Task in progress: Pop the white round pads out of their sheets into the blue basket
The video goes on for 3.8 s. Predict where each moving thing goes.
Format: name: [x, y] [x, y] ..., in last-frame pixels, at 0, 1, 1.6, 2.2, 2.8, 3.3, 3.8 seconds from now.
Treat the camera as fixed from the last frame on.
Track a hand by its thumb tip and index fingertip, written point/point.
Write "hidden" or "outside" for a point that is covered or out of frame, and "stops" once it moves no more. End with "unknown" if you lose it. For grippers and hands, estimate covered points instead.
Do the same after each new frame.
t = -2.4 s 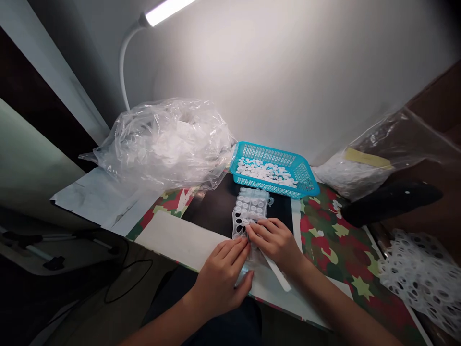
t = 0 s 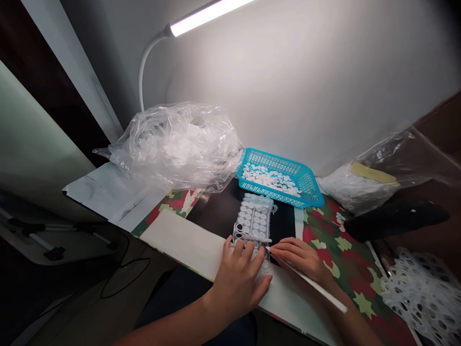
white flat stick tool with a pointed tip: [308, 280] [294, 278] [313, 276] [303, 289] [320, 269] [302, 274] [290, 275]
left hand: [271, 276]/[267, 250] [270, 276]/[267, 249] [270, 276]/[265, 243] [273, 288]/[271, 255] [273, 290]/[270, 253] [275, 293]/[269, 255] [275, 294]/[268, 254]
right hand: [278, 257]/[270, 253] [275, 244]/[265, 239] [280, 253]/[275, 253] [277, 254]/[266, 251] [283, 251]/[279, 249] [275, 254]/[266, 250] [271, 244]/[262, 239]

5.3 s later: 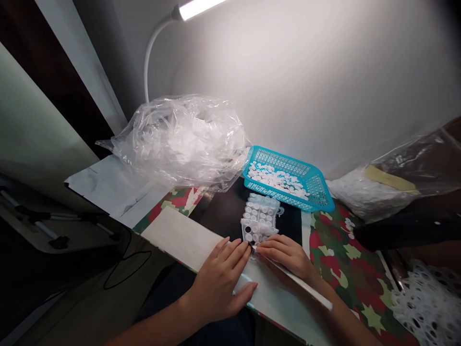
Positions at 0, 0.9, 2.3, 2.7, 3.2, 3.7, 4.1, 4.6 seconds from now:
white flat stick tool with a pointed tip: [294, 278] [286, 291] [287, 264] [285, 266] [285, 224] [289, 240] [288, 240] [288, 259]
left hand: [255, 285]/[256, 250] [255, 288]/[255, 254] [251, 263]/[252, 242] [246, 251]/[250, 233] [244, 251]/[249, 235] [245, 253]/[250, 235] [246, 253]/[251, 236] [242, 251]/[250, 235]
right hand: [266, 254]/[257, 252] [262, 256]/[251, 250] [261, 248]/[256, 245] [261, 248]/[253, 245] [261, 232]/[258, 233] [263, 239]/[257, 240] [262, 237]/[259, 239] [261, 242]/[251, 238]

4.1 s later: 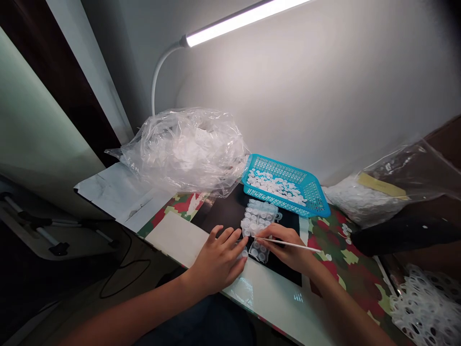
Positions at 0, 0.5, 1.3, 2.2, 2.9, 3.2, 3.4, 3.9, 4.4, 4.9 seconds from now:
white flat stick tool with a pointed tip: [287, 243] [287, 262] [297, 259] [280, 279] [281, 281] [278, 279] [281, 278] [282, 276] [287, 278] [283, 282]
left hand: [246, 256]/[251, 240] [242, 254]/[250, 240] [247, 238]/[246, 237] [251, 242]/[243, 236] [249, 243]/[245, 243] [250, 245]/[246, 247] [250, 245]/[246, 249] [252, 249]/[248, 247] [251, 249]/[243, 246] [248, 248]/[241, 246]
right hand: [261, 240]/[259, 243] [260, 246]/[251, 242] [269, 241]/[263, 234] [258, 249]/[266, 252] [256, 249]/[266, 255] [257, 251]/[263, 256] [257, 250]/[267, 255] [259, 251]/[268, 254] [261, 249]/[270, 253] [259, 253]/[268, 258]

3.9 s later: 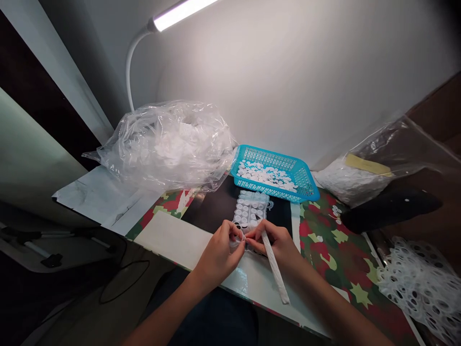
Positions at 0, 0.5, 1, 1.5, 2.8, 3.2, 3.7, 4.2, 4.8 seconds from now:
white flat stick tool with a pointed tip: [273, 262] [278, 264] [274, 268] [261, 273] [305, 202] [323, 243] [279, 240] [283, 236] [280, 244]
left hand: [243, 240]/[239, 239] [243, 240]/[234, 238] [240, 240]/[233, 238] [239, 242]/[234, 245] [232, 233]/[228, 231] [227, 226]/[225, 219] [222, 256]/[230, 233] [228, 276]/[242, 243] [232, 274]/[241, 242]
right hand: [250, 241]/[259, 243] [252, 239]/[261, 242] [250, 243]/[259, 247] [247, 247]/[254, 254] [299, 187]/[307, 188] [292, 205]/[270, 204] [249, 227]/[247, 227] [253, 229]/[250, 226] [256, 230]/[249, 223]

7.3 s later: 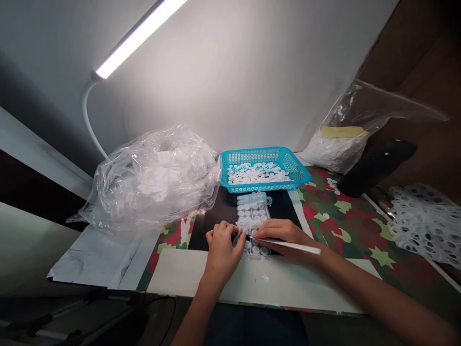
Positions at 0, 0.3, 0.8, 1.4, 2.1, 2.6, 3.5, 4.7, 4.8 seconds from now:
white flat stick tool with a pointed tip: [287, 244] [287, 255] [285, 260] [282, 258] [300, 240] [298, 263] [307, 260] [315, 283] [313, 282]
left hand: [243, 234]/[241, 236] [243, 234]/[241, 241] [243, 233]/[241, 241] [244, 232]/[242, 238] [241, 235]/[238, 226] [267, 278]/[263, 249] [287, 296]/[275, 252] [282, 291]/[269, 253] [282, 291]/[269, 253]
right hand: [261, 242]/[253, 240] [261, 244]/[251, 242] [262, 245]/[250, 242] [261, 246]/[250, 242] [270, 241]/[264, 241] [273, 251]/[261, 248] [276, 247]/[268, 243] [282, 260]/[270, 258] [284, 261]/[272, 257]

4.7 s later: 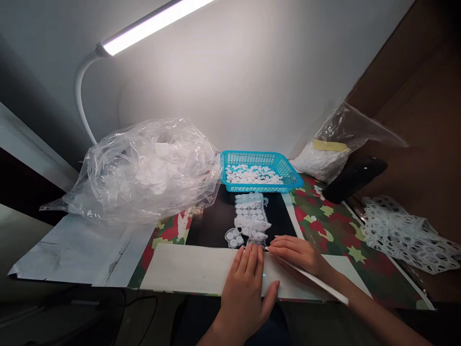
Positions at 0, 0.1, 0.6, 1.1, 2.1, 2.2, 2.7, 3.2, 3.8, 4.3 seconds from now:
white flat stick tool with a pointed tip: [308, 275] [307, 274] [302, 274] [297, 266] [308, 274] [307, 278] [305, 256] [304, 254] [302, 284] [306, 259]
right hand: [278, 255]/[268, 253] [280, 256]/[269, 252] [276, 253]/[264, 249] [273, 244]/[264, 242] [279, 256]/[269, 255] [279, 256]/[269, 254] [279, 251]/[272, 250] [278, 251]/[271, 249] [276, 258]/[267, 253] [278, 250]/[270, 249]

